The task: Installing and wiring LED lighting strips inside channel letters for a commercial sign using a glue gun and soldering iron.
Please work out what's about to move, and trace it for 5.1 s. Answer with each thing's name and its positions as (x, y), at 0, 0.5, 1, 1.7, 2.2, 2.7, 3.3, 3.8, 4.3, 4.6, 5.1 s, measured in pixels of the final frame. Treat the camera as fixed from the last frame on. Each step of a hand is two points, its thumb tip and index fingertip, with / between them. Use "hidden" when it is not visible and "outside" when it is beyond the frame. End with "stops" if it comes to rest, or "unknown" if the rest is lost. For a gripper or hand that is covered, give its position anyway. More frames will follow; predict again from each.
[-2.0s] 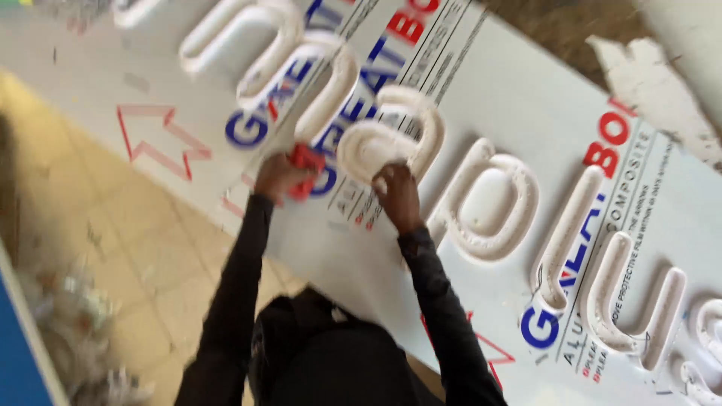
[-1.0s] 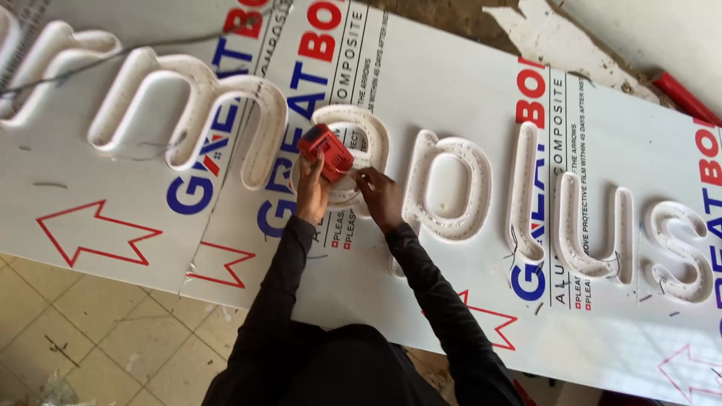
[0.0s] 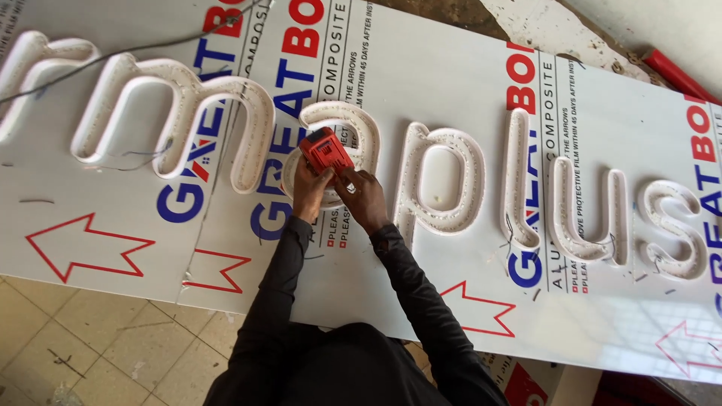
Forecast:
red battery pack: (326, 155) (328, 155) (328, 152) (328, 155) (330, 158) (280, 134) (370, 174) (379, 176) (393, 190) (391, 194) (388, 197)
thin wire leads of letter p: hidden hidden hidden hidden hidden (392, 242) (395, 238) (398, 231) (400, 227) stops
left hand: (337, 166)/(312, 142) (339, 172)/(314, 143) (345, 169)/(318, 140) (341, 175)/(314, 138) (339, 181)/(319, 147) (293, 147)/(254, 128) (370, 184)/(359, 158) (378, 183)/(367, 159) (400, 207)/(382, 174) (401, 218)/(376, 179) (401, 220)/(373, 182)
right hand: (333, 177)/(338, 182) (342, 181)/(348, 180) (346, 195)/(348, 193) (341, 176)/(342, 180) (339, 180)/(347, 182) (391, 232)/(391, 222) (393, 249)/(393, 244) (400, 231)/(397, 229) (411, 221)/(412, 221) (400, 219)/(403, 220) (392, 222)/(394, 225)

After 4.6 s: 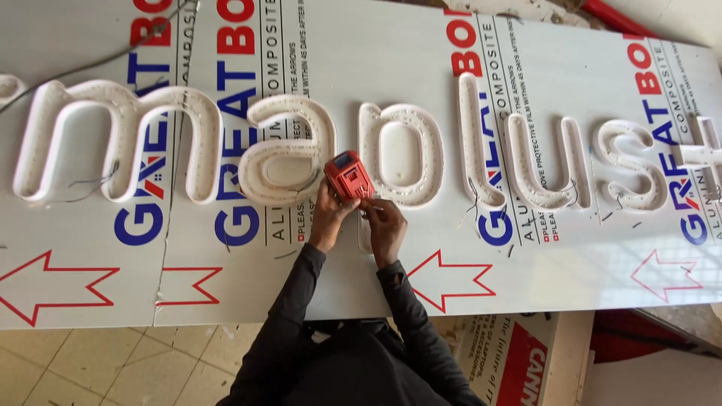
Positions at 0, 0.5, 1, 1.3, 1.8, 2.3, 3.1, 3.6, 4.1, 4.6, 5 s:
red battery pack: (350, 178) (348, 181) (346, 183) (348, 183) (345, 183) (348, 184) (398, 163) (443, 175) (452, 166) stops
thin wire leads of letter p: (365, 203) (362, 206) (360, 210) (361, 207) (356, 206) (361, 209) (355, 217) (352, 222) stops
left hand: (362, 199)/(334, 166) (364, 202)/(332, 170) (359, 201)/(332, 167) (356, 203)/(331, 169) (352, 207)/(331, 168) (356, 210)/(334, 171) (412, 170)/(387, 142) (445, 193)/(426, 161) (470, 186)/(431, 154) (471, 182)/(431, 155) (464, 189)/(432, 157)
right hand: (363, 201)/(366, 202) (357, 205)/(359, 208) (363, 205)/(364, 204) (361, 202)/(362, 207) (356, 203)/(359, 211) (360, 205)/(364, 208) (477, 218)/(470, 206) (474, 205)/(472, 201) (471, 190)/(471, 190) (467, 193)/(468, 193) (466, 198)/(468, 195)

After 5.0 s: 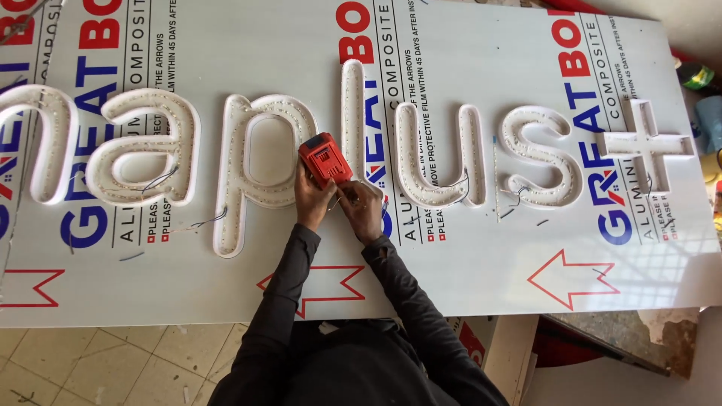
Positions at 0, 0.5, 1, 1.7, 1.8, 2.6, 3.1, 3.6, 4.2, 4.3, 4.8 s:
red battery pack: (325, 160) (323, 160) (328, 164) (330, 163) (329, 164) (274, 109) (409, 153) (431, 145) (435, 140) (438, 141) (444, 146)
thin wire leads of letter u: (457, 184) (457, 184) (457, 184) (457, 184) (457, 184) (457, 184) (464, 176) (464, 184) (459, 165) (456, 168) (454, 169)
left hand: (337, 180)/(301, 146) (334, 179)/(301, 143) (341, 189)/(312, 143) (340, 190)/(310, 147) (338, 190)/(308, 147) (293, 123)/(253, 93) (419, 160)/(399, 135) (441, 154)/(416, 131) (447, 165)/(417, 129) (452, 166)/(422, 129) (458, 165)/(422, 137)
right hand: (334, 190)/(338, 188) (344, 191)/(342, 188) (333, 184)/(341, 202) (338, 181)/(341, 198) (338, 182)/(340, 199) (381, 205)/(379, 192) (472, 190)/(461, 174) (462, 201)/(463, 193) (462, 170)/(463, 172) (455, 168)/(457, 176) (449, 167)/(453, 178)

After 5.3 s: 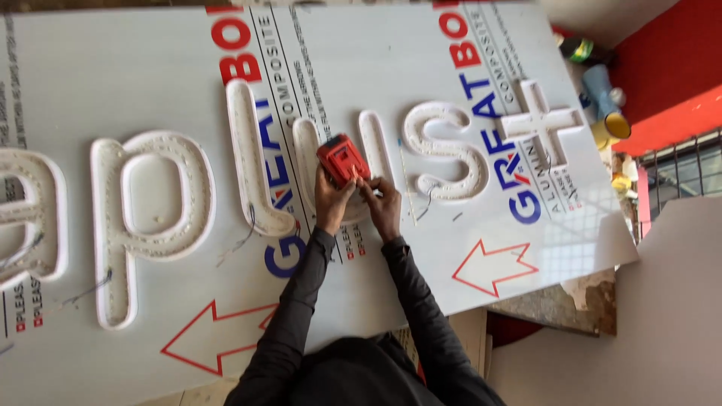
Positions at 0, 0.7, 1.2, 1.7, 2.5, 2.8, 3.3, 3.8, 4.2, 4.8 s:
left hand: (360, 179)/(324, 153) (364, 180)/(333, 150) (360, 182)/(329, 154) (361, 184)/(333, 153) (361, 188)/(332, 155) (362, 190)/(331, 157) (359, 186)/(330, 157) (360, 186)/(334, 160) (360, 186)/(333, 160) (355, 191)/(335, 166)

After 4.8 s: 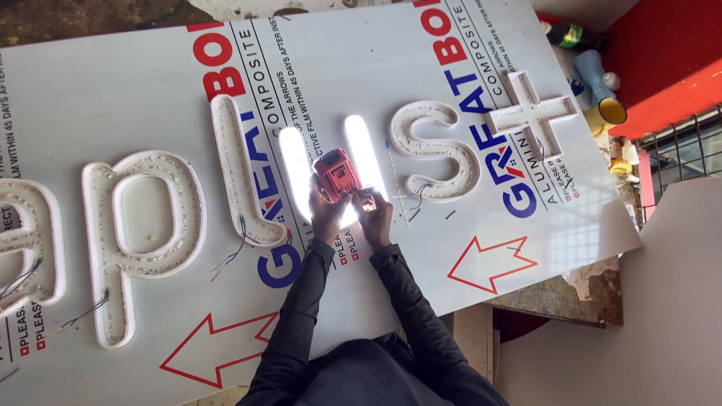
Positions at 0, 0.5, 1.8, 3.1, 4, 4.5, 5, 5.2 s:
red battery pack: (336, 175) (324, 167) (396, 158) (412, 159) (413, 159) (411, 160) (425, 118) (459, 83)
thin wire leads of letter s: (419, 196) (419, 196) (431, 187) (424, 193) (433, 180) (427, 180) (428, 190) (428, 190)
left hand: (345, 194)/(324, 170) (344, 179)/(308, 161) (415, 172)/(375, 153) (430, 175)/(395, 145) (429, 175)/(396, 144) (425, 181)/(393, 151) (440, 137)/(405, 103) (477, 107)/(440, 65)
right hand: (352, 190)/(355, 193) (346, 196)/(352, 189) (434, 186)/(435, 184) (419, 190)/(425, 195) (436, 174)/(429, 185) (426, 175)/(424, 187) (464, 194)/(463, 177) (502, 170)/(502, 161)

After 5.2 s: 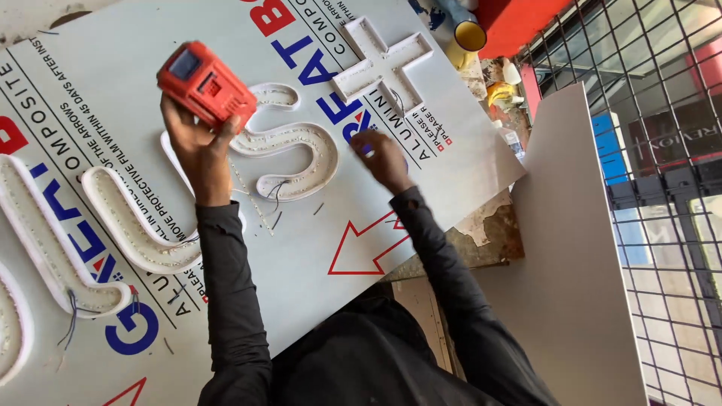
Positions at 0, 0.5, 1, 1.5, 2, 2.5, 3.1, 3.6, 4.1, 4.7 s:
red battery pack: (206, 88) (345, 104) (355, 89) (368, 82) (370, 77) (372, 75) (372, 77) stops
left hand: (246, 109)/(171, 73) (358, 107)/(325, 91) (372, 97)/(331, 80) (385, 93)/(347, 71) (382, 91)/(346, 66) (384, 95)/(350, 65) (389, 93)/(354, 65) (392, 101)/(357, 69) (389, 104)/(356, 70) (389, 95)/(357, 69)
right hand: (352, 149)/(349, 140) (403, 126)/(394, 116) (390, 95)/(394, 94) (394, 90)/(397, 86) (392, 93)/(394, 96) (383, 99)/(386, 102) (381, 102)/(386, 104) (381, 105)/(388, 109) (386, 105)/(387, 100) (400, 104)/(398, 101)

